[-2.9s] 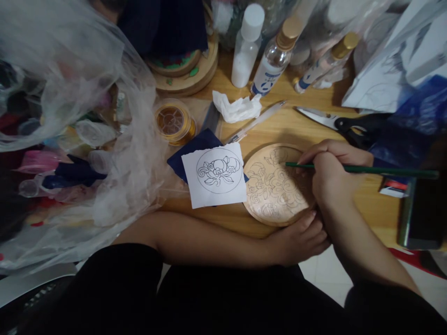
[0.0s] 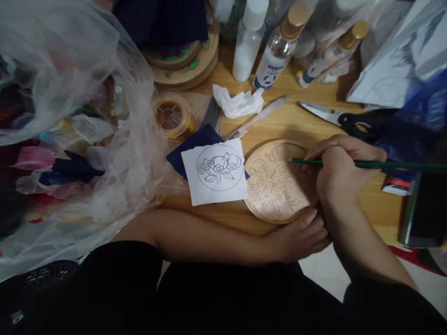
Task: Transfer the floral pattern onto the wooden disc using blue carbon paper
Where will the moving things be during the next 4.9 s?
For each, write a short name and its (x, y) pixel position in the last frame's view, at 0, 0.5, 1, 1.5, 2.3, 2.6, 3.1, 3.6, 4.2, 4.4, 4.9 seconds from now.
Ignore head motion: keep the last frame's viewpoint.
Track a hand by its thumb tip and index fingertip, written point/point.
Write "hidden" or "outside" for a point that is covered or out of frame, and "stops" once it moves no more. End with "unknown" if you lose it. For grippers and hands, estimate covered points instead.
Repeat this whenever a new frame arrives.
right hand: (326, 153)/(306, 160) (327, 153)/(307, 157) (321, 155)/(304, 160) (318, 154)/(300, 163) (320, 153)/(300, 157) (327, 152)/(308, 159) (329, 153)/(313, 162) (327, 153)/(314, 164) (326, 155)/(309, 158) (319, 156)/(303, 161) (319, 154)/(302, 160)

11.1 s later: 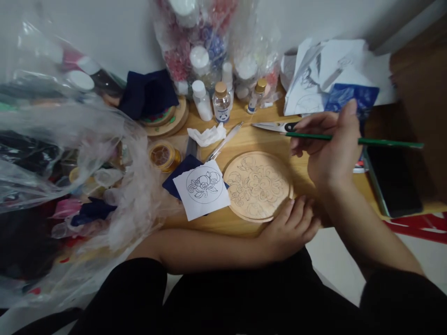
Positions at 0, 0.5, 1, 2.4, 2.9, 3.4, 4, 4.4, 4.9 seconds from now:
green pencil: (351, 140) (307, 163) (304, 163) (299, 168) stops
right hand: (333, 103)/(299, 130) (273, 156)/(266, 160) (275, 158)/(264, 164) (267, 164)/(258, 171) (269, 164)/(259, 171) (266, 164)/(260, 172) (272, 162)/(260, 169) (268, 163)/(258, 171) (271, 161)/(259, 167)

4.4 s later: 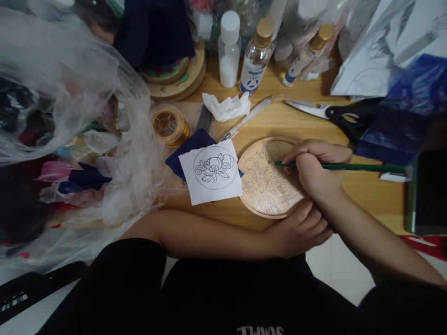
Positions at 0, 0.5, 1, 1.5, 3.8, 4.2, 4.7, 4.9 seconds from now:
green pencil: (338, 167) (341, 166) (340, 166) (340, 166) (346, 165) (339, 167) (370, 165) (338, 167)
right hand: (297, 155)/(283, 162) (301, 153)/(285, 157) (300, 152)/(284, 156) (302, 153)/(285, 157) (302, 154)/(288, 161) (299, 155)/(284, 163) (361, 124)/(315, 139) (311, 137)/(299, 143)

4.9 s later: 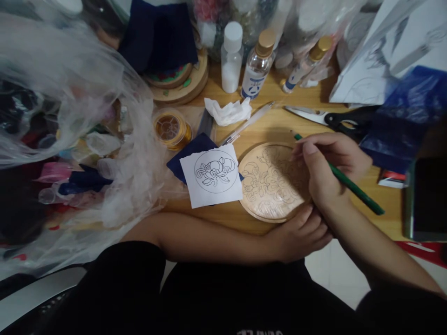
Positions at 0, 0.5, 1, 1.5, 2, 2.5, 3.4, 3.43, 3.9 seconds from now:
right hand: (310, 143)/(299, 149) (300, 165)/(283, 166) (299, 164)/(282, 167) stops

